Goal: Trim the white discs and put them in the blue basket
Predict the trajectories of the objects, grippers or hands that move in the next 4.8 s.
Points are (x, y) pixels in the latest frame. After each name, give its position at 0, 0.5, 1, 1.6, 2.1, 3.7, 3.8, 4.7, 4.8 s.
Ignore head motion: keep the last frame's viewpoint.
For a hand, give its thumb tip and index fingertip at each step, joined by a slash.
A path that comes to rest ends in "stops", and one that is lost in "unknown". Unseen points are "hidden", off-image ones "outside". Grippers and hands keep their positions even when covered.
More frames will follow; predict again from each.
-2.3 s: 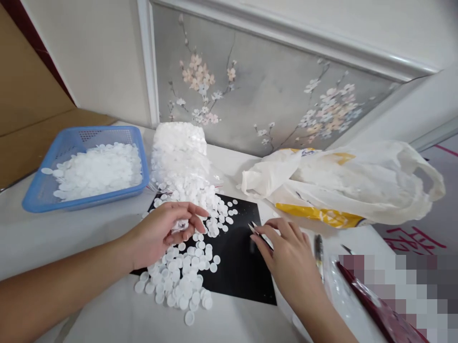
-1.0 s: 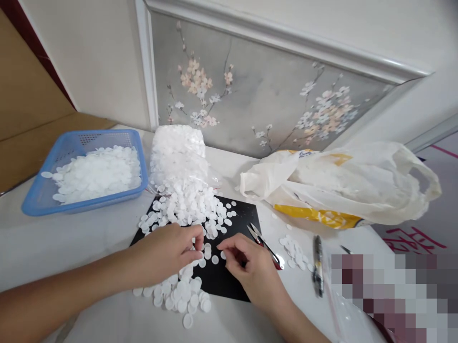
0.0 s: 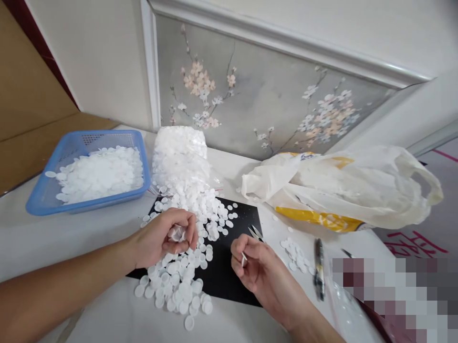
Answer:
handful of white discs: (177, 233) (185, 241) (193, 247) (193, 239) (195, 238) hidden hidden (199, 253) (198, 254)
handful of white discs: (243, 258) (207, 255) (212, 254) (219, 252) (218, 251) hidden hidden (214, 260) (213, 261)
left hand: (193, 224)/(184, 238) (198, 253)/(199, 257) (198, 252)/(198, 253) (215, 240)/(210, 250) (216, 239)/(209, 245) (194, 250)/(197, 259) (188, 250)/(193, 260) (208, 247)/(201, 249) (211, 244)/(202, 249)
right hand: (240, 240)/(241, 254) (213, 256)/(204, 257) (224, 249)/(225, 260) (219, 247)/(223, 261) (221, 244)/(225, 260) (208, 265)/(203, 274) (212, 261)/(205, 273) (217, 261)/(216, 268) (217, 259)/(215, 268)

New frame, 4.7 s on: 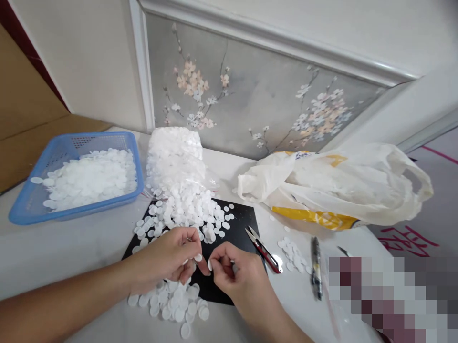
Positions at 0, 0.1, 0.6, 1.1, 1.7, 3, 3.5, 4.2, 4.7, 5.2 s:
handful of white discs: (195, 258) (194, 259) (198, 250) (194, 258) (189, 269) (187, 260) (189, 242) (187, 249) (186, 254) (193, 249)
handful of white discs: (210, 265) (210, 266) hidden hidden (212, 263) (215, 261) (235, 275) (233, 275) (231, 274) (213, 268)
left hand: (204, 251)/(197, 254) (207, 248)/(198, 254) (205, 245)/(208, 244) (205, 223)/(180, 252) (220, 259)/(208, 266) (215, 246)/(199, 257) (211, 244)/(207, 244) (199, 214)/(176, 243) (207, 263)/(203, 271) (214, 246)/(205, 260)
right hand: (214, 265)/(213, 273) (214, 264)/(212, 273) (221, 251)/(212, 257) (206, 312)/(210, 305) (218, 263)/(215, 269) (217, 251)/(219, 264) (211, 271)/(214, 282) (196, 298)/(192, 291) (206, 274)/(216, 279) (213, 258)/(219, 272)

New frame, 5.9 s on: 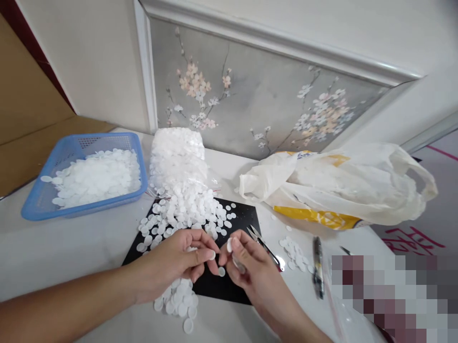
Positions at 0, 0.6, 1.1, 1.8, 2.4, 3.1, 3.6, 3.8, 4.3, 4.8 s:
handful of white discs: (192, 250) (202, 254) (187, 233) (189, 239) (191, 244) (183, 242) (176, 240) (174, 240) (168, 242) hidden
handful of white discs: (235, 255) (235, 268) (239, 256) (238, 258) (229, 263) hidden hidden hidden (224, 247) hidden
left hand: (217, 247)/(215, 252) (213, 243)/(215, 250) (209, 231)/(210, 241) (177, 266)/(193, 272) (214, 249)/(205, 261) (180, 261)/(184, 259) (188, 247)/(182, 259) (196, 240)/(183, 252) (182, 234)/(179, 235) (186, 254)/(187, 265)
right hand: (230, 237)/(235, 254) (224, 273)/(220, 274) (226, 253)/(236, 259) (218, 256)/(226, 261) (209, 256)/(214, 265) (215, 250)/(213, 257) (204, 268)/(198, 263) (205, 269)/(204, 271) (215, 258)/(212, 253) (203, 260)/(197, 268)

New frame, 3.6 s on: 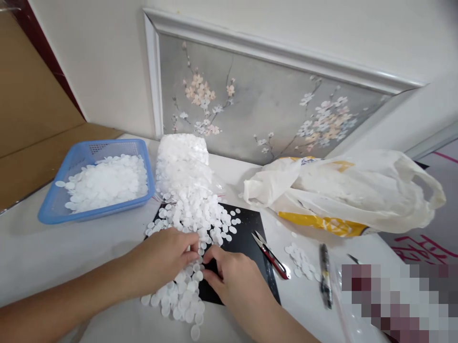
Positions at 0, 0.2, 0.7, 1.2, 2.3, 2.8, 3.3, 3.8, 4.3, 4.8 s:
handful of white discs: (184, 244) (182, 243) (177, 245) hidden (174, 254) (187, 247) (180, 235) (189, 249) (188, 251) (172, 236)
handful of white discs: hidden hidden (231, 252) hidden hidden (231, 259) (222, 256) (213, 253) hidden hidden
left hand: (196, 250)/(189, 263) (203, 244)/(191, 255) (190, 238)/(187, 239) (193, 258)/(193, 269) (190, 250)/(181, 243) (204, 247)/(203, 260) (200, 239)/(193, 244) (201, 232)/(202, 251) (212, 258)/(205, 252) (190, 207)/(186, 233)
right hand: (211, 273)/(205, 267) (211, 273)/(211, 275) (223, 263)/(219, 257) (210, 264)/(204, 272) (207, 275)/(202, 280) (211, 255)/(214, 265) (210, 257)/(212, 264) (212, 244)/(224, 267) (209, 247)/(217, 267) (210, 257)/(206, 264)

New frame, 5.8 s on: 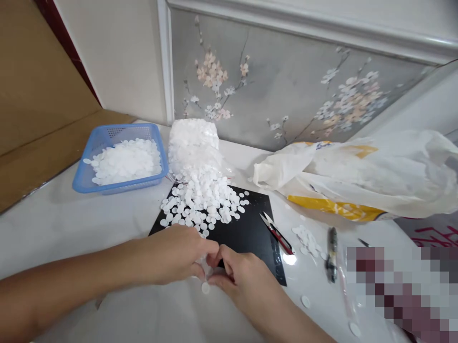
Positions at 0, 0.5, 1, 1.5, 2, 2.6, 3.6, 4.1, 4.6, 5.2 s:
handful of white discs: hidden hidden hidden hidden (201, 221) (190, 224) (196, 239) (200, 247) (197, 215) (183, 222)
handful of white discs: hidden hidden (247, 255) (233, 248) (222, 241) hidden hidden (243, 250) hidden hidden
left hand: (203, 277)/(208, 273) (195, 264)/(199, 263) (207, 243)/(203, 253) (211, 229)/(200, 239) (212, 224)/(209, 224) (203, 217)/(205, 222) (201, 273)/(203, 261) (218, 258)/(213, 263) (212, 219)/(199, 229) (209, 211)/(205, 219)
right hand: (213, 279)/(212, 273) (209, 276)/(209, 272) (239, 254)/(238, 251) (210, 254)/(204, 259) (221, 234)/(228, 247) (221, 247)/(220, 253) (218, 267)/(213, 272) (219, 246)/(220, 257) (229, 249)/(212, 249) (217, 261)/(216, 264)

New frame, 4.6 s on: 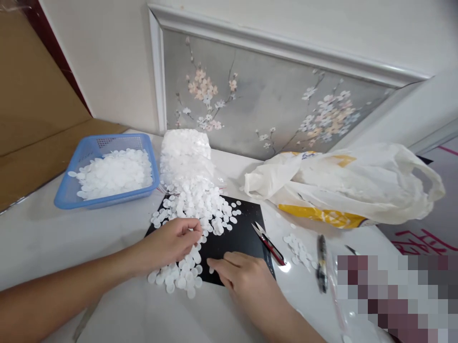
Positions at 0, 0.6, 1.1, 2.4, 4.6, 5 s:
handful of white discs: (190, 230) (176, 238) hidden (178, 248) (105, 162) (107, 174)
handful of white discs: hidden hidden (218, 258) (241, 251) hidden (118, 173)
left hand: (206, 234)/(192, 245) (202, 226)/(198, 234) (186, 251)/(190, 252) (203, 237)/(191, 249) (113, 148)/(117, 150) (105, 145)/(109, 157)
right hand: (224, 264)/(206, 265) (211, 278)/(210, 282) (201, 254)/(198, 256) (218, 240)/(212, 242) unknown

